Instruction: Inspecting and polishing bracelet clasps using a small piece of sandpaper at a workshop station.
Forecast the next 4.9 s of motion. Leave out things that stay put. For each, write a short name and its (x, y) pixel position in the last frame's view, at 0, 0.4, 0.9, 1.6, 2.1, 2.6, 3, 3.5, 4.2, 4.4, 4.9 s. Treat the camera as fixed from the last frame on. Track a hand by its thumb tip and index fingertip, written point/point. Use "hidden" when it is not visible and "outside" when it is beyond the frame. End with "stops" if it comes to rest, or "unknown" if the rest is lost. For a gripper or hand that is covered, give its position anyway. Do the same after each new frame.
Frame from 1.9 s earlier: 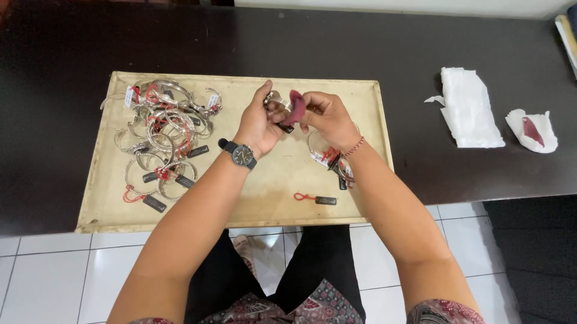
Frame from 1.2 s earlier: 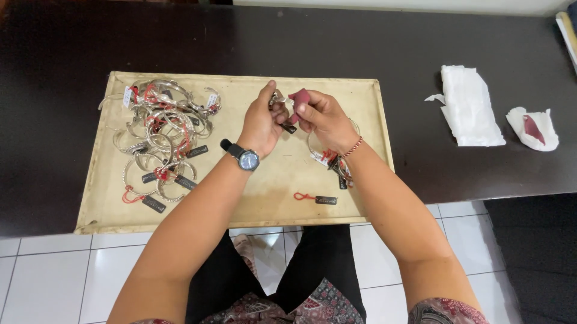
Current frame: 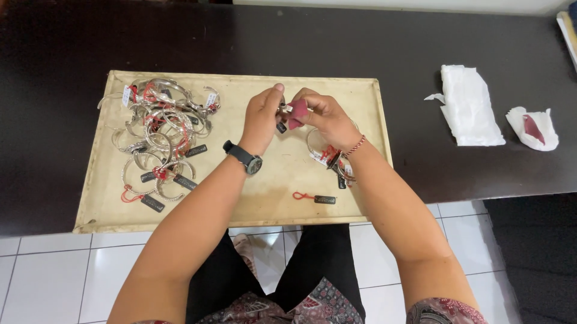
small maroon sandpaper piece: (298, 112) (295, 113) (294, 114) (296, 116) (297, 110) (294, 114) (294, 110) (300, 103) (305, 99) (301, 105) (302, 104)
right hand: (290, 113)/(295, 122) (288, 114)/(293, 121) (289, 116)/(291, 122) (290, 119)/(299, 118) (290, 114)/(294, 115) (289, 114)/(293, 116) (291, 111)/(295, 113) (295, 102)/(301, 112) (301, 99)/(306, 106) (296, 105)/(302, 113) (297, 103)/(302, 112)

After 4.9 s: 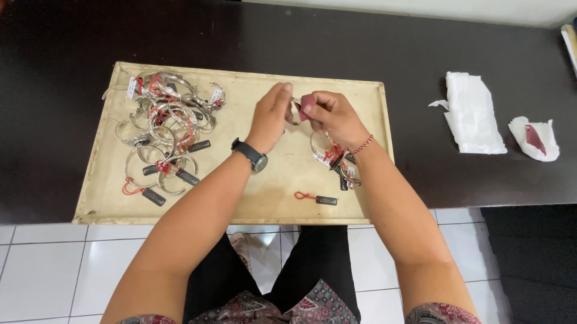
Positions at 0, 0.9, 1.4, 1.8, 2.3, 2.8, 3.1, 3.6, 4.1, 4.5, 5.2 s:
silver cuff bracelet with tags: (295, 109) (295, 107) (299, 110) (304, 103) (301, 99) (311, 105) (315, 105) (291, 82) (283, 79) (286, 85) (287, 98)
small maroon sandpaper piece: (307, 105) (305, 108) (307, 108) (317, 96) (313, 97) (318, 85) (318, 86) (306, 92) (304, 97) (299, 105) (325, 78)
left hand: (286, 82)/(291, 106) (292, 85)/(293, 102) (301, 93)/(301, 111) (300, 94)/(303, 108) (300, 92)/(300, 96) (319, 114)/(314, 109) (317, 112)/(315, 107) (288, 81)/(291, 84) (276, 76)/(279, 79) (279, 75)/(277, 82) (279, 74)/(285, 92)
right hand: (302, 104)/(307, 113) (299, 114)/(304, 117) (300, 114)/(305, 117) (314, 99)/(315, 101) (314, 100)/(311, 103) (324, 83)/(325, 93) (324, 85)/(325, 95) (307, 95)/(312, 101) (310, 101)/(312, 106) (306, 107)/(311, 112) (329, 84)/(330, 88)

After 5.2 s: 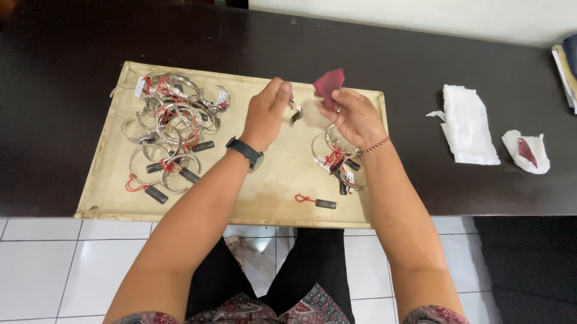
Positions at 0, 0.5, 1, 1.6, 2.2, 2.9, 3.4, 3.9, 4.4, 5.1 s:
silver cuff bracelet with tags: (292, 104) (292, 116) (298, 118) (295, 112) (293, 114) (298, 118) (293, 114) (298, 119) (292, 114) (287, 112)
small maroon sandpaper piece: (329, 87) (310, 114) (312, 108) (304, 116) (307, 125) (311, 128) (313, 128) (311, 131) (315, 126) (311, 120)
left hand: (286, 81)/(291, 99) (282, 83)/(290, 98) (295, 90)/(293, 106) (288, 86)/(291, 93) (286, 89)/(289, 92) (297, 102)/(300, 94) (288, 98)/(292, 92) (297, 106)/(303, 100) (289, 99)/(293, 92) (285, 96)/(288, 92)
right hand: (333, 93)/(334, 96) (308, 116)/(301, 113) (305, 114)/(318, 113) (309, 124)/(304, 110) (303, 118)/(302, 124) (304, 122)/(302, 129) (306, 123)/(304, 132) (304, 124)/(303, 133) (308, 121)/(305, 134) (307, 116)/(307, 129)

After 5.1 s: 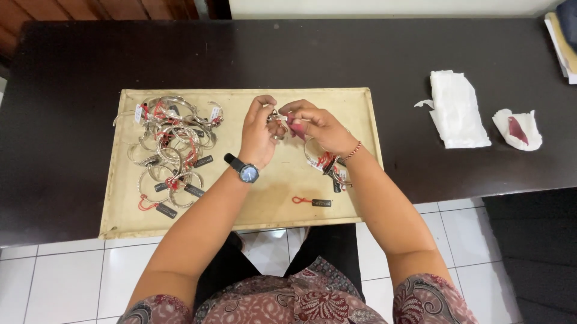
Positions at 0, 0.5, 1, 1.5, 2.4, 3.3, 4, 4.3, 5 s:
silver cuff bracelet with tags: (276, 121) (286, 129) (278, 126) (285, 128) (278, 120) (283, 127) (279, 125) (280, 127) (277, 120)
left hand: (272, 107)/(275, 102) (281, 118)/(285, 113) (274, 110)/(277, 105) (282, 113)/(286, 110) (275, 105)/(279, 101) (279, 112)/(284, 107) (274, 109)/(277, 100) (282, 110)/(284, 105) (271, 106)/(271, 99)

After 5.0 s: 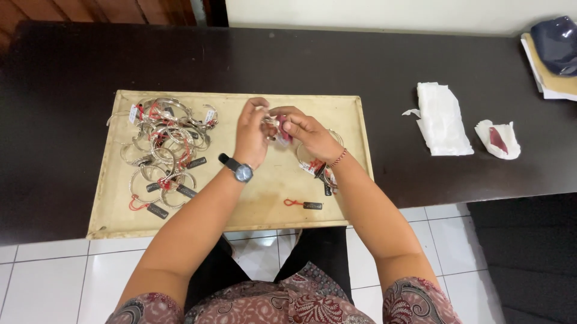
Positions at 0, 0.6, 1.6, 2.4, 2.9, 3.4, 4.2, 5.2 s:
silver cuff bracelet with tags: (271, 124) (277, 128) (273, 126) (267, 119) (273, 125) (269, 121) (278, 122) (275, 103)
left hand: (266, 110)/(266, 104) (274, 117)/(277, 111) (271, 112)/(273, 105) (261, 104)/(267, 101) (269, 114)/(279, 116) (263, 110)/(270, 106) (274, 117)/(283, 116) (262, 102)/(264, 117)
right hand: (282, 124)/(287, 139) (281, 129)/(286, 143) (281, 125)/(286, 139) (281, 123)/(280, 128) (278, 129)/(280, 130) (280, 122)/(282, 129) (281, 131)/(283, 131) (288, 113)/(285, 121)

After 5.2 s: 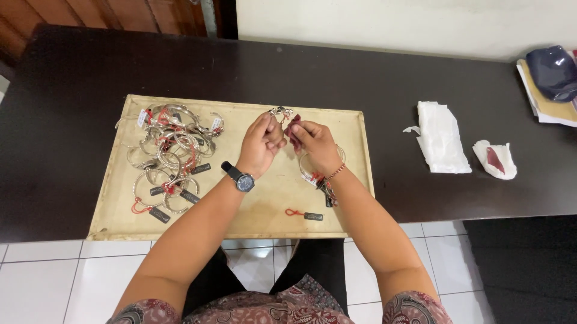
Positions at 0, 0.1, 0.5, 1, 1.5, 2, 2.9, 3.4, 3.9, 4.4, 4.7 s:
silver cuff bracelet with tags: (281, 116) (281, 117) (280, 128) (283, 129) (289, 131) (289, 133) (288, 130) (288, 134) (287, 128) (287, 123) (285, 122)
small maroon sandpaper piece: (294, 131) (295, 131) (290, 137) (296, 137) (300, 127) (300, 129) (303, 125) (301, 126) (305, 123) (294, 133) (295, 132)
left hand: (268, 115)/(270, 129) (263, 112)/(273, 128) (281, 120)/(289, 121) (279, 122)/(289, 121) (283, 128)/(289, 125) (282, 130)/(288, 129) (279, 126)/(288, 129) (282, 130)/(288, 128) (281, 128)/(290, 130) stops
right hand: (292, 126)/(290, 133) (293, 127)/(292, 134) (291, 132)/(293, 141) (293, 131)/(295, 135) (299, 127)/(300, 131) (297, 130)/(299, 131) (301, 129)/(302, 123) (295, 130)/(298, 132) (299, 130)/(299, 127) (290, 135)/(292, 138) (290, 137)/(293, 139)

